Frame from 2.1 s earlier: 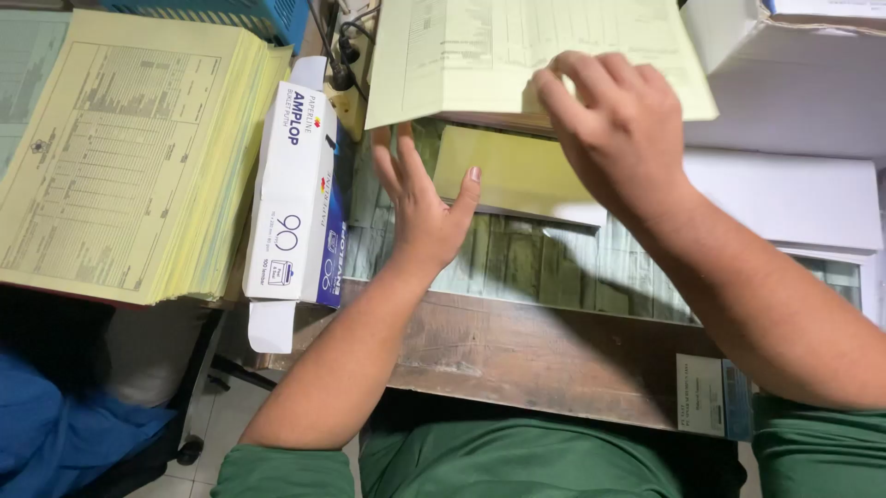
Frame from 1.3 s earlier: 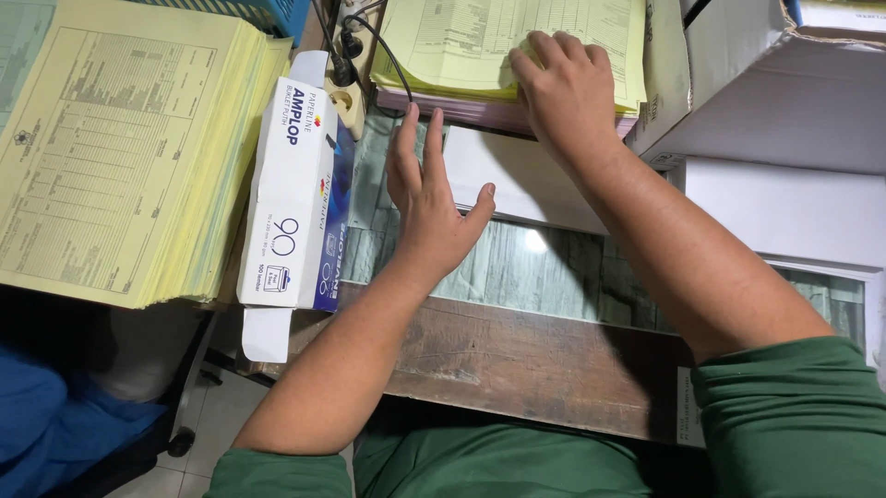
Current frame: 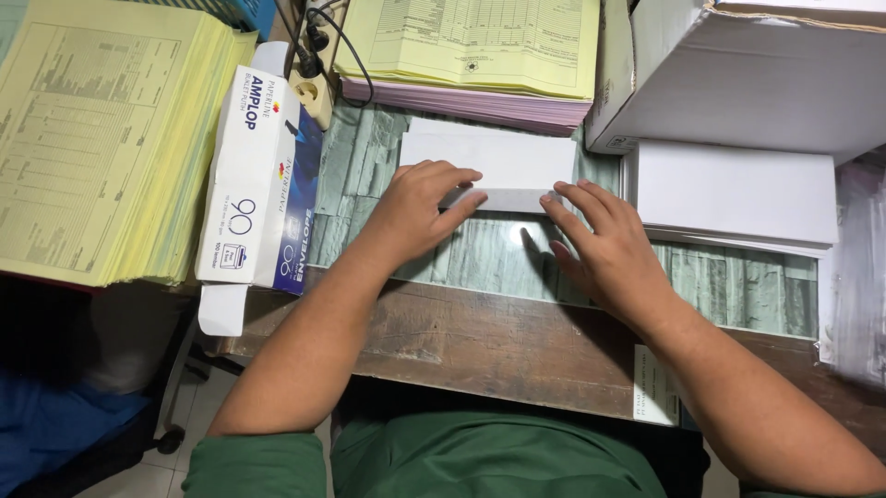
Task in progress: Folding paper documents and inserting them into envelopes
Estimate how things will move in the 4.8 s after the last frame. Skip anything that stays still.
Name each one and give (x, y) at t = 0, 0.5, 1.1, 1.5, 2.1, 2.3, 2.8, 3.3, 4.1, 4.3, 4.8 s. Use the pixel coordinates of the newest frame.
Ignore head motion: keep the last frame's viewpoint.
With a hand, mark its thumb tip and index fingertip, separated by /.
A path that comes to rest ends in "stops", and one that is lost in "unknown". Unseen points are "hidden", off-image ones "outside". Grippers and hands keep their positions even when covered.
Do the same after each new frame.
white envelope: (487, 166) (487, 166) (487, 166) (489, 169) (489, 177) (509, 147) (555, 199) (559, 209) (554, 201) stops
left hand: (482, 198)/(479, 181) (458, 179)/(456, 143) (482, 182)/(450, 130) (487, 194)/(453, 131) (457, 197)/(481, 162) (479, 192)/(492, 179) (542, 248)/(532, 227) (533, 265)/(508, 132) (551, 270)/(513, 139) stops
right hand: (555, 239)/(543, 199) (556, 238)/(538, 212) (557, 232)/(542, 212) (558, 232)/(542, 213) (559, 240)/(561, 226) (554, 257)/(544, 220) (564, 239)/(569, 275) (575, 245)/(595, 214) (564, 240)/(586, 212) (564, 231)/(577, 210) (553, 245)/(564, 235)

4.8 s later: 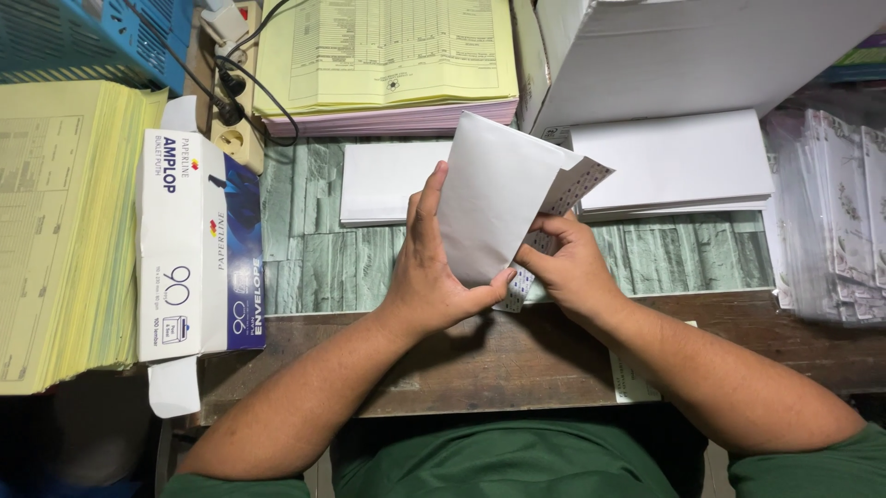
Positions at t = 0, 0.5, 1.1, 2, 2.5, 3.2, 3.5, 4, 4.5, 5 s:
white envelope: (507, 201) (463, 195) (511, 199) (565, 188) (574, 216) (677, 149) (671, 141) (662, 160) stops
yellow printed form: hidden (550, 221) (508, 291) (515, 326) (522, 326) (505, 305) (504, 301) (502, 299) (493, 271) (485, 268)
left hand: (510, 278)/(441, 161) (477, 240)/(387, 150) (394, 221)/(487, 217) (480, 260)/(492, 253) (478, 281)/(497, 268) (463, 257)/(474, 248) (464, 252)/(475, 242) (464, 248)/(475, 236) (464, 221)/(461, 202) (470, 232)/(457, 188)
right hand: (506, 250)/(515, 237) (582, 223)/(567, 204) (541, 251)/(530, 173) (633, 154)/(645, 142) (612, 206)/(617, 189) (763, 143)/(753, 135) (714, 168)/(712, 159) (688, 210)/(672, 197) (528, 283)/(522, 233) (519, 268)/(517, 247)

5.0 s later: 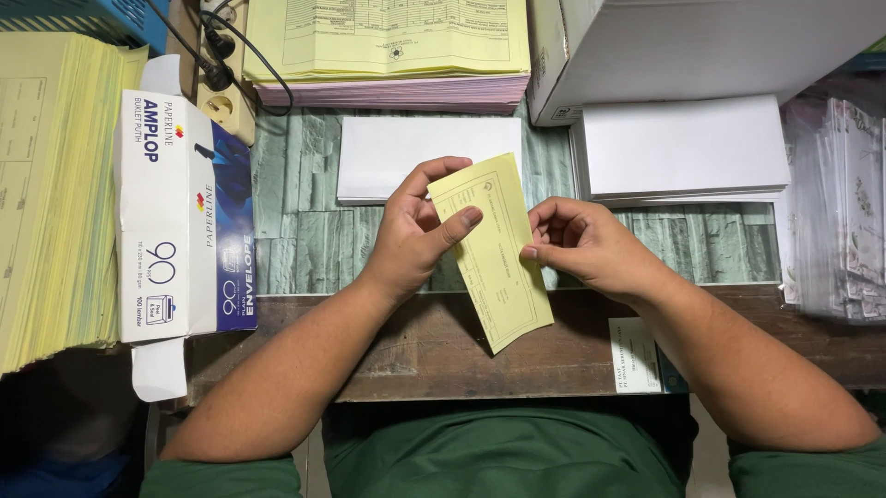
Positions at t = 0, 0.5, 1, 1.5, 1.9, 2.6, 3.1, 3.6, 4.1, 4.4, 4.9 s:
yellow printed form: (491, 253) (503, 231) (526, 211) (552, 165) (522, 176) (534, 297) (507, 304) (506, 299) (504, 302) stops
left hand: (480, 215)/(466, 167) (491, 261)/(511, 221) (459, 226)/(468, 253) (449, 196)/(422, 144) (439, 238)/(392, 148) (580, 454)/(573, 374) (494, 400)/(502, 336) (492, 358)/(500, 311) (491, 362)/(474, 289) (490, 368)/(428, 284) (515, 357)/(483, 253)
right hand: (526, 254)/(524, 232) (540, 226)/(536, 215) (593, 191)/(591, 182) (684, 151)/(692, 147) (668, 169)/(683, 148) (623, 288)/(639, 250) (623, 295)/(641, 255) (510, 338)/(534, 270) (505, 347)/(538, 271) (516, 342)/(565, 269) (502, 321)/(512, 240)

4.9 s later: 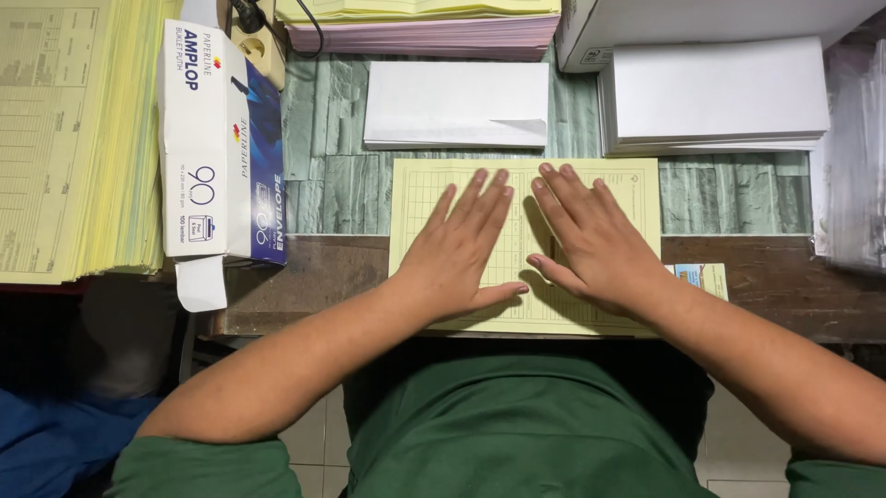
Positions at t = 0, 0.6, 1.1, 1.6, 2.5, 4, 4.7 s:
yellow printed form: (526, 246) (526, 244) (524, 244) (524, 240) (514, 246) outside outside
left hand: (534, 291)/(506, 192) (502, 274)/(460, 182) (483, 293)/(415, 190) (478, 346)/(460, 243) (409, 312)/(418, 295) (427, 270)/(398, 212) (423, 267)/(395, 212)
right hand: (522, 260)/(535, 183) (535, 257)/(565, 183) (577, 278)/(623, 182) (544, 345)/(546, 251) (577, 326)/(550, 297) (479, 17)/outside (436, 23)/outside

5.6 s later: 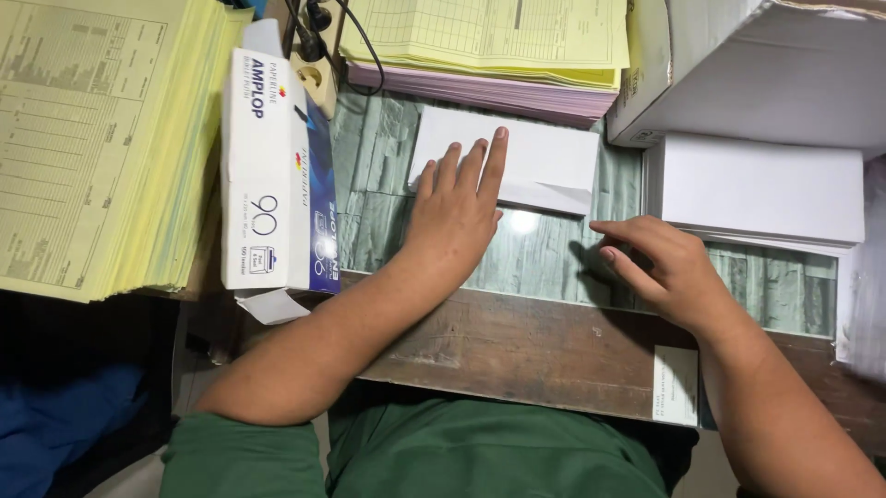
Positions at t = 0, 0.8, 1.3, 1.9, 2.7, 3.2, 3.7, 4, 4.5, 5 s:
white envelope: (507, 159) (508, 158) (522, 173) (591, 205) (572, 192) (533, 181) (616, 190) (513, 136) (641, 176) (870, 170)
yellow printed form: hidden hidden hidden hidden (563, 234) (649, 206) (559, 185) (559, 194) (544, 208) (534, 205)
left hand: (496, 212)/(499, 136) (469, 206)/(470, 151) (474, 210)/(478, 201) (552, 261)/(536, 220) (556, 264)/(503, 145) (535, 222)/(477, 129) (485, 197)/(510, 197) (508, 190)/(520, 196) (505, 189)/(521, 194) (498, 196)/(523, 189)
right hand: (609, 253)/(595, 228) (601, 250)/(586, 231) (588, 258)/(570, 248) (569, 233)/(574, 228) (568, 245)/(578, 218) (698, 223)/(695, 234) (614, 224)/(610, 152) (640, 222)/(621, 173) (642, 204)/(737, 152) (884, 182)/outside

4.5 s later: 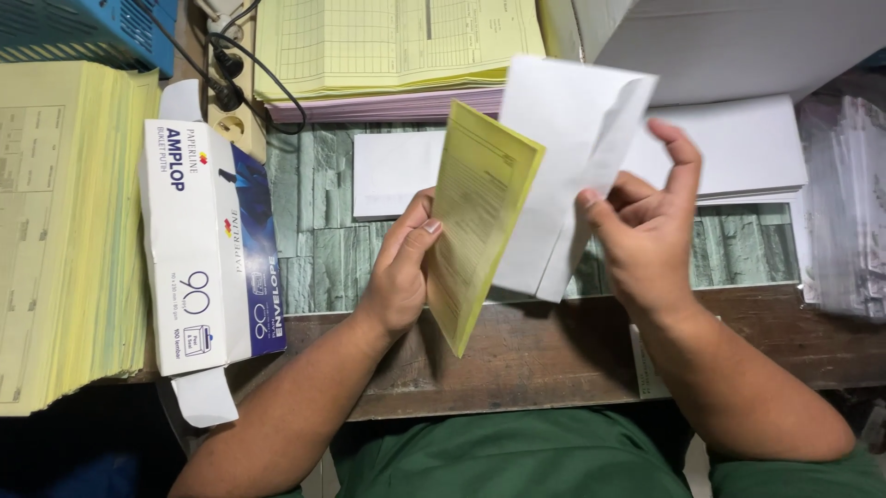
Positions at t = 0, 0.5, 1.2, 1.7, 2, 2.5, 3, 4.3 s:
white envelope: (568, 173) (789, 121) (775, 143) (729, 144) (710, 145) stops
yellow printed form: (480, 221) (473, 219) (460, 209) (462, 209) (465, 209) (473, 199) (506, 206) (543, 201)
left hand: (436, 211)/(456, 212) (434, 217)/(459, 204) (428, 213)/(445, 213) (427, 214)/(444, 216) (429, 215)/(447, 215) (444, 218)/(456, 193) (479, 236)/(463, 230) (456, 238)/(408, 180)
right hand: (578, 197)/(657, 129) (809, 128)/(841, 102) (816, 166)/outside (786, 158)/(877, 125) (818, 153)/outside (582, 201)/(584, 176) (545, 250)/(553, 210) (633, 215)/(633, 182)

